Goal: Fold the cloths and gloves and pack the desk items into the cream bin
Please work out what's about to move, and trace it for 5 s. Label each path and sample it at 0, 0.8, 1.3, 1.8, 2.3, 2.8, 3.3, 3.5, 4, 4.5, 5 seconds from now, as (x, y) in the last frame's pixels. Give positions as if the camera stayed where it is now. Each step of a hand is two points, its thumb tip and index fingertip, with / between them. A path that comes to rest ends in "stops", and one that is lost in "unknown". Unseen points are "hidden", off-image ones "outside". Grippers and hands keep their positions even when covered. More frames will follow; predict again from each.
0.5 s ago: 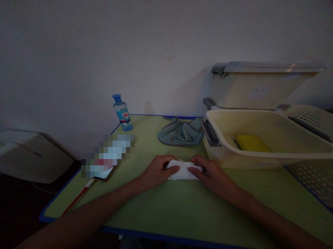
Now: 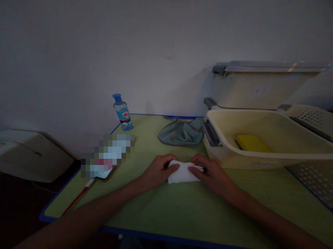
white folded cloth: (184, 172) (183, 172) (183, 171) (183, 171) (183, 172) (183, 172) (181, 172) (181, 173) (184, 172) (185, 168) (186, 164)
left hand: (179, 165)/(178, 168) (178, 164)/(177, 167) (175, 161)/(176, 162) (174, 160)/(177, 162) (174, 160)/(178, 163) (172, 160)/(180, 163) (174, 161)/(181, 165) (175, 163)/(183, 166) (180, 174)/(186, 167) (181, 173)/(183, 166) (184, 167)/(182, 163)
right hand: (190, 167)/(190, 168) (189, 166)/(189, 168) (190, 161)/(189, 167) (189, 162)/(190, 170) (189, 162)/(186, 164) (190, 164)/(185, 168) (190, 178)/(184, 169) (192, 176)/(184, 169) (190, 173)/(186, 169) (189, 172)/(183, 167) (190, 174)/(189, 159)

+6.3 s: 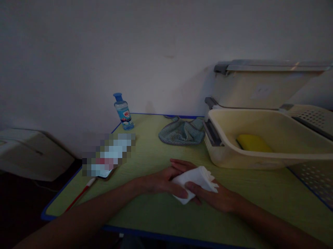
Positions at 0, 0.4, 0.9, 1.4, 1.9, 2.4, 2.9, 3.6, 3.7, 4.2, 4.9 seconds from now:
white folded cloth: (194, 181) (194, 180) (193, 180) (192, 179) (189, 165) (185, 164) (184, 168) stops
left hand: (190, 199)/(200, 187) (199, 197)/(201, 193) (198, 197)/(196, 196) (198, 191)/(196, 193) (192, 170)/(188, 167) (181, 154)/(178, 162) (181, 156)/(177, 159) (184, 156)/(179, 159) (185, 160)/(180, 159) (183, 155)/(180, 161) (185, 157)/(180, 161)
right hand: (185, 182)/(173, 166) (185, 188)/(171, 169) (188, 172)/(179, 176) (191, 173)/(179, 176) (190, 162)/(190, 164) (188, 166)/(190, 163) (184, 177)/(182, 173) stops

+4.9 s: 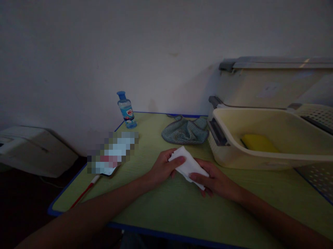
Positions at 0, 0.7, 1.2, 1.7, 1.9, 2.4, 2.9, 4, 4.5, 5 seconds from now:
white folded cloth: (188, 167) (185, 161) (184, 161) (186, 156) (186, 158) (189, 162) (187, 163) (189, 156) (191, 180) (190, 188)
left hand: (189, 156)/(184, 160) (182, 148)/(179, 154) (179, 147)/(176, 158) (186, 155)/(181, 162) (186, 155)/(180, 165) (194, 166)/(190, 170) (183, 153)/(184, 163) (182, 156)/(179, 148) (180, 174)/(186, 166) (184, 173)/(189, 162)
right hand: (188, 174)/(186, 172) (190, 173)/(192, 177) (190, 172)/(196, 183) (190, 168)/(192, 176) (188, 171)/(192, 178) (185, 172)/(192, 183) (186, 171)/(192, 182) (197, 164)/(196, 159) (197, 179)/(201, 176) (202, 198)/(197, 185)

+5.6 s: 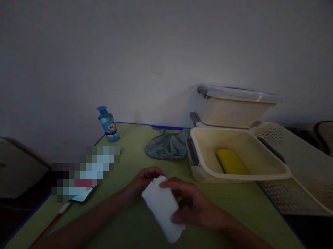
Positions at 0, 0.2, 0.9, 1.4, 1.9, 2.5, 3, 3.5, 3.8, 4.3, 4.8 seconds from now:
white folded cloth: (163, 209) (184, 211) (225, 154) (213, 161) (217, 162) (218, 163) (221, 161) (219, 161) (214, 160) stops
left hand: (161, 184)/(162, 177) (162, 183)/(164, 179) (163, 182)/(164, 181) (167, 182)/(167, 180) (167, 182)/(167, 181) (165, 183)/(164, 182) (164, 180)/(164, 182) (166, 180)/(166, 181) (165, 183)/(165, 182) (161, 180)/(162, 177) (152, 167)/(154, 160)
right hand: (172, 226)/(160, 188) (198, 225)/(183, 186) (225, 156)/(213, 145) (214, 168)/(206, 160) (219, 168)/(207, 154) (221, 169)/(208, 156) (235, 164)/(219, 164) (235, 167)/(219, 168) (234, 166)/(221, 167) (194, 169)/(189, 169) (161, 175)/(161, 164)

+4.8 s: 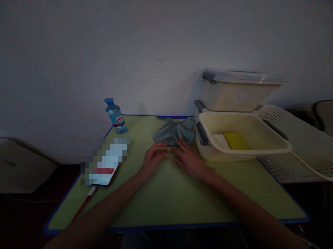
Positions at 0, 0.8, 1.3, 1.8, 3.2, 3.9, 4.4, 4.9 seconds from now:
grey-green mesh cloth: (174, 133) (171, 143) (165, 148) (167, 150) (163, 136) (160, 159) (164, 166) (164, 164)
left hand: (166, 152)/(166, 146) (167, 159)/(168, 159) (172, 163)/(169, 161) (158, 156)/(159, 162) (128, 101)/(131, 101) (122, 177)/(131, 179) (135, 182)/(138, 179) (163, 154)/(159, 142)
right hand: (173, 159)/(171, 150) (175, 162)/(170, 160) (175, 162)/(171, 161) (185, 164)/(176, 162) (203, 108)/(203, 108) (198, 180)/(195, 186) (211, 190)/(193, 187) (167, 155)/(166, 143)

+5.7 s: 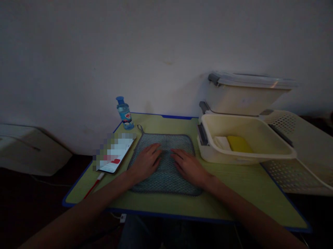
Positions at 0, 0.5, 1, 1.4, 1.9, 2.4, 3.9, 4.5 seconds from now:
grey-green mesh cloth: (165, 163) (165, 165) (166, 171) (168, 178) (167, 180) (168, 179) (168, 181) (169, 182)
left hand: (159, 158)/(162, 152) (155, 185)/(163, 168) (152, 205)/(164, 182) (146, 219)/(165, 191) (132, 214)/(148, 190) (121, 194)/(136, 189) (144, 155)/(144, 157) (145, 155)/(144, 155)
right hand: (176, 163)/(170, 157) (179, 196)/(174, 168) (183, 217)/(176, 179) (193, 218)/(177, 187) (212, 220)/(187, 206) (209, 212)/(198, 210) (201, 170)/(195, 164) (202, 173)/(194, 169)

